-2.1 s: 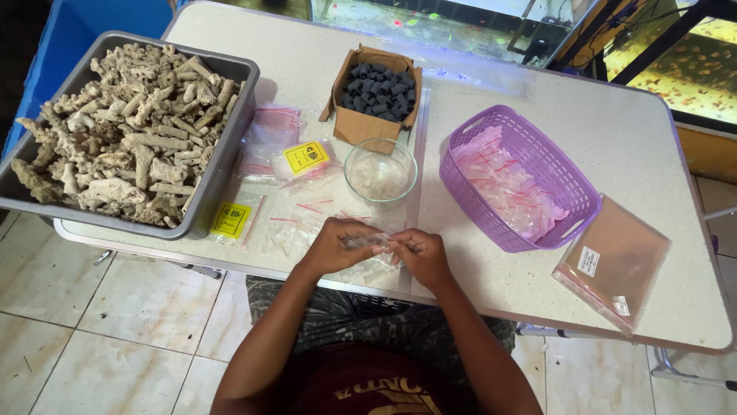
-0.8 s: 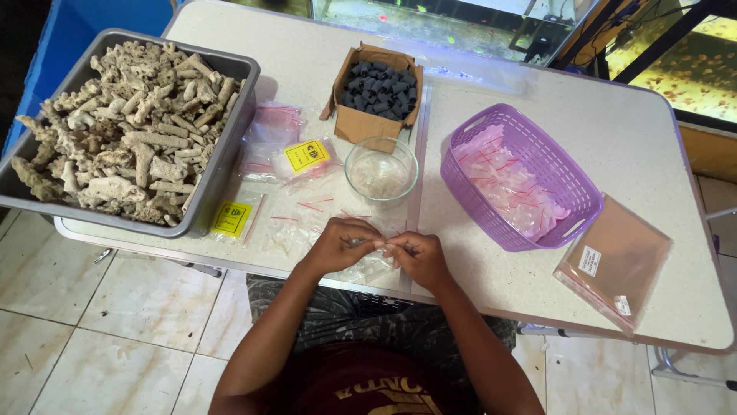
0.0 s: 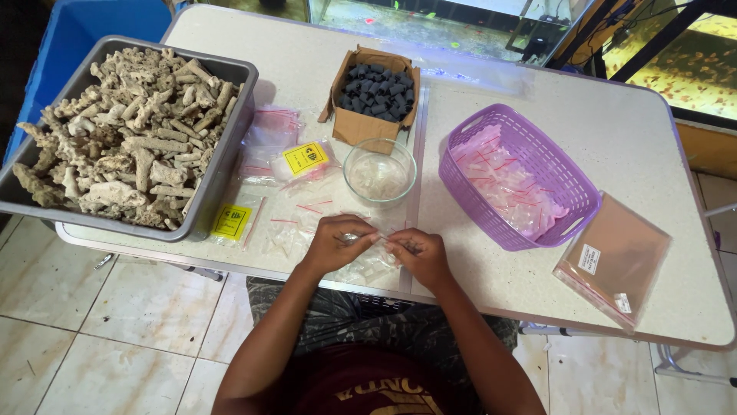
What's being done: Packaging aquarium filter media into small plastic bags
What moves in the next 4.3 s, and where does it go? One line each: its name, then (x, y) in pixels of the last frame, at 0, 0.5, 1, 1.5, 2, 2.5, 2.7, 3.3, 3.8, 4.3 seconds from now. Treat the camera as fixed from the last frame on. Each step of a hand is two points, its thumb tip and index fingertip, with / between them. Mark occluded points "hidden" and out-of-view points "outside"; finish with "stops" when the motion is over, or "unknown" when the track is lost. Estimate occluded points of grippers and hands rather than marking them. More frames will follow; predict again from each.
small clear zip bag with red seal: (380, 241) (383, 239) (388, 236) (387, 232) (387, 233) (386, 234) (387, 233) (395, 229) hidden hidden
small clear zip bag with red seal: hidden hidden hidden hidden hidden hidden (320, 210) (374, 227) (383, 231) (386, 234)
left hand: (378, 237)/(379, 234) (380, 239)/(379, 225) (382, 237)/(378, 236) (327, 193)/(325, 186) (311, 177)/(305, 172) (318, 180)/(318, 179) (330, 193)/(330, 191) (378, 229)/(384, 227) (374, 227)/(383, 226) (383, 236)/(380, 223)
right hand: (389, 246)/(388, 240) (388, 242)/(391, 230) (387, 242)/(390, 230) (387, 238)/(391, 231) (388, 237)/(391, 231) (389, 237)/(391, 233) (390, 237)/(391, 232) (392, 236)/(397, 216) (388, 240)/(388, 227) (394, 237)/(395, 227)

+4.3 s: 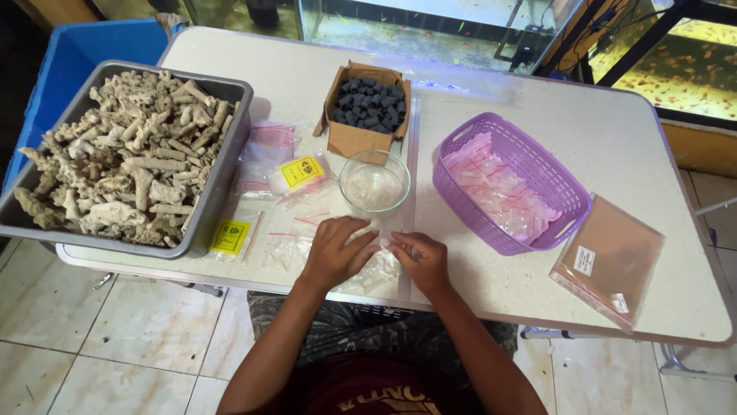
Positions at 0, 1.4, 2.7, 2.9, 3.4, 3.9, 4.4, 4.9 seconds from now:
left hand: (379, 246)/(376, 233) (385, 254)/(378, 254) (389, 259)/(391, 245) (386, 255)/(390, 244) (384, 253)/(386, 245) (394, 259)/(385, 232) (392, 265)/(390, 241) (390, 256)/(390, 238)
right hand: (390, 246)/(391, 236) (383, 254)/(388, 253) (395, 246)/(398, 257) (395, 246)/(395, 244) (390, 252)/(387, 244) (395, 247)/(394, 242) (381, 268)/(380, 260) (378, 274)/(382, 260)

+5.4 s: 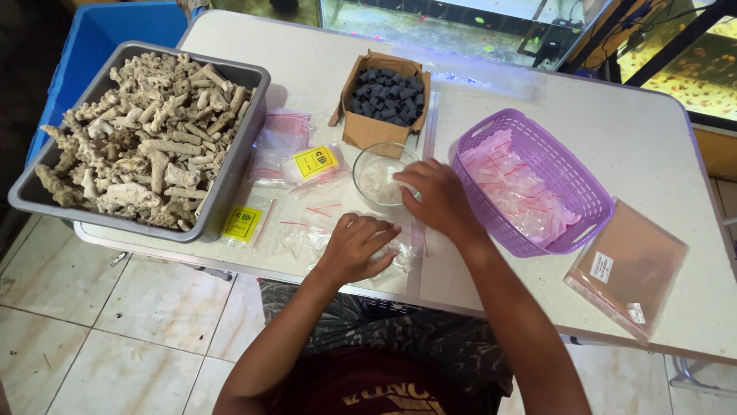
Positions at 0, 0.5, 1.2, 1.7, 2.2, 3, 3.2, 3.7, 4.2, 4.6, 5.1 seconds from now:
left hand: (397, 249)/(399, 232) (396, 250)/(397, 235) (396, 248)/(398, 231) (392, 245)/(393, 221) (395, 249)/(395, 225) (394, 247)/(394, 226) (395, 248)/(394, 227) (397, 254)/(394, 216) (384, 244)/(385, 209) (379, 240)/(382, 210) (397, 252)/(393, 221)
right hand: (404, 190)/(396, 181) (386, 197)/(378, 187) (390, 178)/(384, 173) (409, 195)/(414, 189) (396, 242)/(390, 234) (393, 246)/(388, 242) (388, 257)/(385, 247) (398, 242)/(393, 239) (404, 234)/(400, 233) (407, 233)/(405, 231) (398, 241)/(392, 235)

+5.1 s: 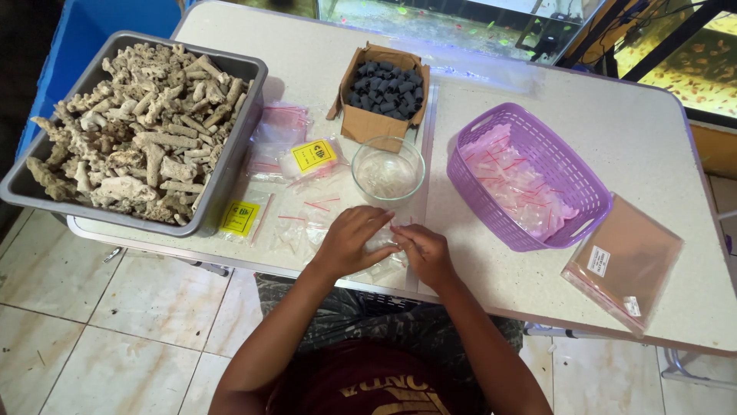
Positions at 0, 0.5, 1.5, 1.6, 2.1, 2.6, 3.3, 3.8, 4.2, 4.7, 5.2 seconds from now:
right hand: (398, 235)/(392, 229) (393, 241)/(387, 233) (398, 179)/(397, 181) (400, 184)/(396, 179) (391, 189)/(391, 188) (399, 173)/(400, 181) (396, 233)/(400, 224) (401, 235)/(403, 231) (387, 244)/(386, 236) (398, 239)/(398, 230) (395, 242)/(398, 224)

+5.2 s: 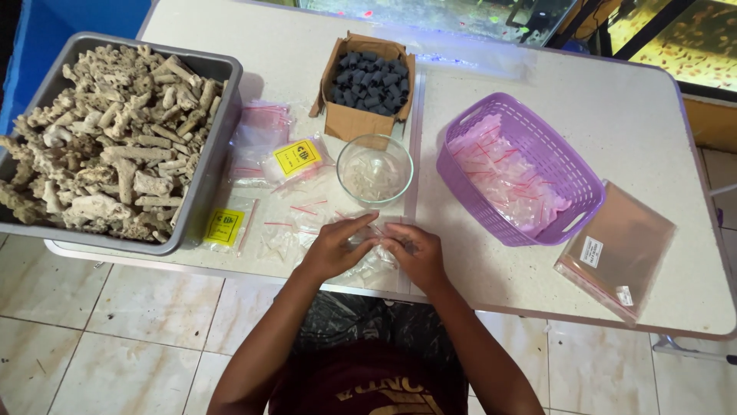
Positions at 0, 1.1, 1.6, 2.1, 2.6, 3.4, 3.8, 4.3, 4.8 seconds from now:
left hand: (375, 243)/(377, 215) (373, 239)/(375, 233) (373, 238)/(375, 233) (374, 240)/(375, 238) (378, 247)/(377, 238) (376, 244)/(377, 246) (370, 238)/(377, 239) (372, 234)/(372, 232) (340, 204)/(340, 202)
right hand: (385, 241)/(387, 223) (387, 236)/(386, 228) (384, 240)/(383, 231) (384, 239)/(383, 234) (382, 242)/(379, 240) (381, 244)/(377, 240) (386, 240)/(381, 235) (384, 234)/(386, 225) (390, 231)/(394, 226)

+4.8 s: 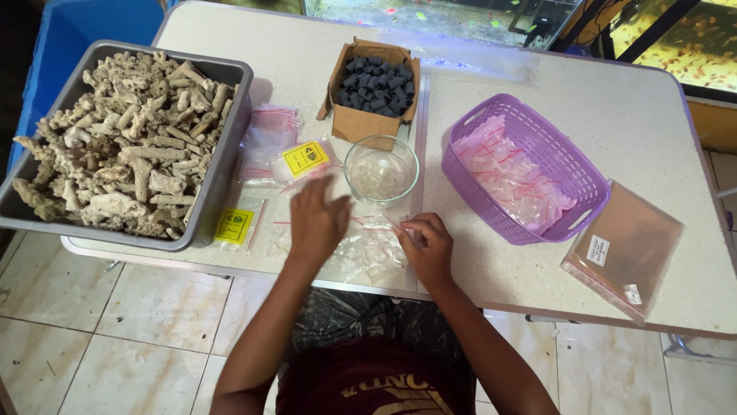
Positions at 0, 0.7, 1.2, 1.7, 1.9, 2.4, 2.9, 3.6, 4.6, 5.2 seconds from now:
small clear zip bag with red seal: (380, 226) (380, 226) (380, 226) (396, 229) (398, 224) hidden hidden hidden hidden hidden
small clear zip bag with red seal: hidden hidden (318, 195) (369, 232) (377, 232) (386, 237) (388, 239) stops
left hand: (348, 203)/(348, 201) (310, 176)/(308, 173) (322, 194)/(323, 189) (377, 229)/(381, 226) (386, 228)/(388, 225) (395, 237)/(386, 231) (389, 234)/(387, 235) (386, 235)/(383, 240) (406, 257)/(406, 222) (405, 252)/(402, 219)
right hand: (397, 229)/(401, 225) (398, 228)/(400, 225) (398, 228)/(399, 226) (403, 229)/(394, 235) (406, 228)/(400, 228) (392, 236)/(393, 237) (393, 238)/(393, 240) (397, 240)/(397, 243) (404, 235)/(403, 242) (419, 230)/(407, 233)

